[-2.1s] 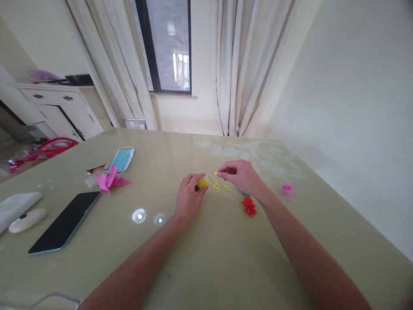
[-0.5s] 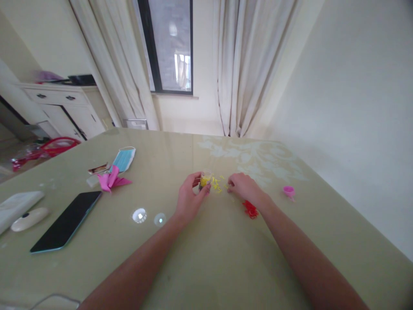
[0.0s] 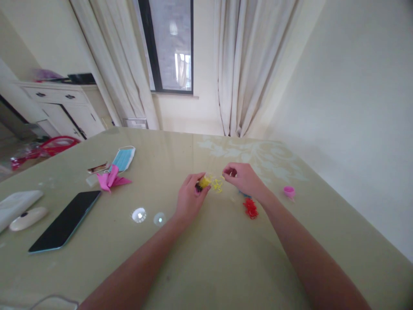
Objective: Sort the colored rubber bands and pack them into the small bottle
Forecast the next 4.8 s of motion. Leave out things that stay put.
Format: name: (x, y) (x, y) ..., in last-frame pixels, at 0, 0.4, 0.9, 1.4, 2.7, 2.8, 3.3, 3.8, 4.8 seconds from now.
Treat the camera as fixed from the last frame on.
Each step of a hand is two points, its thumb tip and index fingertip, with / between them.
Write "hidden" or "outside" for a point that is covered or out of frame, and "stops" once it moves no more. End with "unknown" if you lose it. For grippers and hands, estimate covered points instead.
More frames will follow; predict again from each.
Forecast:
pinch of yellow rubber bands: (221, 177) (212, 176) hidden hidden hidden hidden hidden hidden hidden
bunch of yellow rubber bands: (217, 187) (217, 187) (217, 187) (215, 186) (212, 180) (212, 181) hidden hidden hidden
yellow rubber band: hidden hidden hidden hidden (230, 215) (230, 215) (230, 215) (230, 215) (219, 185)
right hand: (224, 176)/(223, 178) (213, 175)/(213, 175) (217, 181)/(215, 174) (218, 187)/(215, 189) (217, 177)/(213, 180) (218, 176)/(213, 180) (228, 178)/(224, 180) (236, 201)/(232, 202) (226, 188)/(224, 191)

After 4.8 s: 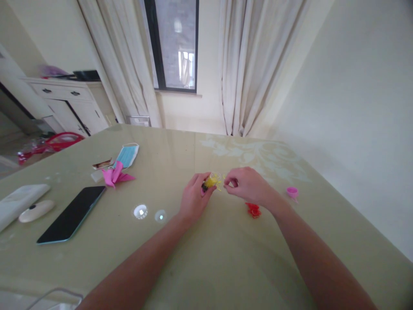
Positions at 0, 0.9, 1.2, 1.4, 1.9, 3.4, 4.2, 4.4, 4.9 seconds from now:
small clear bottle: (209, 183) (204, 177) stops
pinch of yellow rubber bands: hidden (218, 186) (218, 186) (217, 186) (216, 185) (214, 167) hidden hidden hidden
left hand: (213, 186)/(211, 176) (208, 180)/(205, 169) (207, 178)/(204, 168) (208, 179)/(205, 169) (207, 180)/(205, 170) (206, 180)/(205, 170) (202, 178)/(202, 168) (204, 181)/(206, 170) (205, 178)/(203, 169)
right hand: (228, 187)/(226, 190) (220, 182)/(221, 172) (217, 185)/(215, 182) (216, 187)/(214, 185) (221, 187)/(216, 186) (217, 165)/(214, 164) (222, 174)/(220, 175) (219, 170)/(217, 173) (226, 170)/(220, 167)

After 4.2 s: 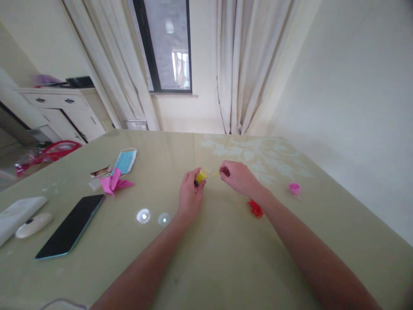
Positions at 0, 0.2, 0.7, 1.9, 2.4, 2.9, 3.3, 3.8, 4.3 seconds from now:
small clear bottle: (200, 178) (204, 180) (202, 177) (203, 178) (203, 178) (204, 179) (207, 182) (207, 181) (209, 184)
yellow rubber band: hidden hidden hidden hidden (215, 180) (216, 162) (211, 176) hidden hidden
left hand: (203, 180)/(202, 169) (205, 183)/(206, 172) (205, 180)/(203, 170) (207, 181)/(204, 171) (207, 181)/(203, 171) (208, 182)/(206, 172) (208, 185)/(210, 174) (208, 184)/(208, 173) (211, 186)/(213, 175)
right hand: (222, 175)/(220, 175) (219, 171)/(217, 174) (226, 170)/(220, 167) (218, 177)/(216, 179) (219, 180)/(215, 184) (216, 163)/(217, 163) (214, 175)/(212, 175) (221, 173)/(213, 177) (220, 179)/(214, 186)

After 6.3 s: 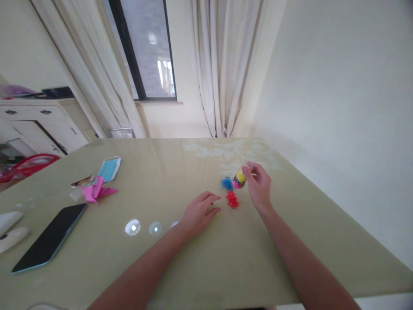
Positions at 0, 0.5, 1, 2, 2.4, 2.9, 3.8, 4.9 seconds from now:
small clear bottle: (241, 177) (245, 177) (245, 178) (216, 196) (211, 199) (213, 203) stops
bunch of red rubber bands: (232, 200) (233, 199) (232, 198) (195, 182) (202, 190) (206, 192) hidden hidden
left hand: (218, 208)/(221, 200) (234, 202)/(234, 198) (230, 197)/(235, 199) (195, 182)/(196, 183) (198, 194)/(208, 190) (205, 203)/(211, 197) (207, 202)/(210, 200) (205, 203)/(215, 194)
right hand: (243, 166)/(244, 163) (248, 165)/(248, 164) (248, 165)/(247, 164) (214, 194)/(214, 183) (206, 205)/(207, 190) stops

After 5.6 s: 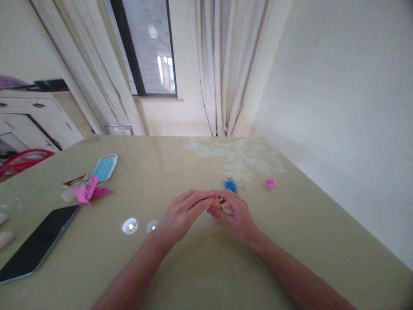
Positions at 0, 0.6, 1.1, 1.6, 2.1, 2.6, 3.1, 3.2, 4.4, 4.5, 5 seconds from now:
small clear bottle: (216, 205) (215, 205) (216, 202) (247, 179) (251, 188) (249, 194) (248, 194) stops
bunch of red rubber bands: (235, 202) (235, 202) (235, 202) (235, 202) (232, 198) (226, 189) (224, 192) (226, 193) (242, 190) (244, 191) (247, 188)
left hand: (206, 207)/(216, 202) (207, 205)/(217, 196) (200, 203)/(216, 198) (234, 213)/(233, 201) (231, 200)/(231, 201) (224, 188)/(225, 189) (223, 189)/(226, 193) (224, 188)/(228, 192) (239, 187)/(243, 191) (239, 190)/(246, 193) (240, 184)/(253, 184)
right hand: (209, 209)/(208, 195) (208, 210)/(209, 196) (211, 208)/(212, 192) (245, 169)/(246, 165) (251, 178)/(251, 175) (245, 187)/(246, 179) (242, 192)/(244, 183) (242, 192)/(243, 183) (239, 195)/(239, 187) (239, 194)/(240, 187) (241, 192)/(242, 184)

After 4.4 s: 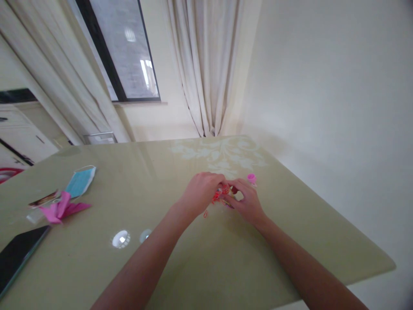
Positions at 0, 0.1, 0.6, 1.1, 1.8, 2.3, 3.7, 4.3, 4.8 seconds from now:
small clear bottle: (226, 195) (227, 196) (228, 194) (233, 189) (228, 193) (228, 194) (228, 192) (228, 193) (232, 188)
bunch of red rubber bands: (216, 198) (216, 198) (216, 198) (218, 197) (215, 172) (225, 184) (226, 184) (227, 187) (232, 181)
left hand: (221, 186)/(225, 189) (221, 189)/(228, 190) (221, 183)/(233, 181) (216, 198)/(218, 201) (217, 173)/(217, 174) (221, 180)/(227, 184) (221, 181)/(227, 181) (222, 187)/(228, 188) (217, 178)/(220, 177)
right hand: (221, 194)/(222, 186) (221, 192)/(223, 185) (223, 190)/(225, 182) (229, 183)/(230, 176) (221, 192)/(224, 182) (221, 191)/(224, 183) (222, 191)/(223, 182) (222, 191)/(223, 182) (227, 186)/(230, 176)

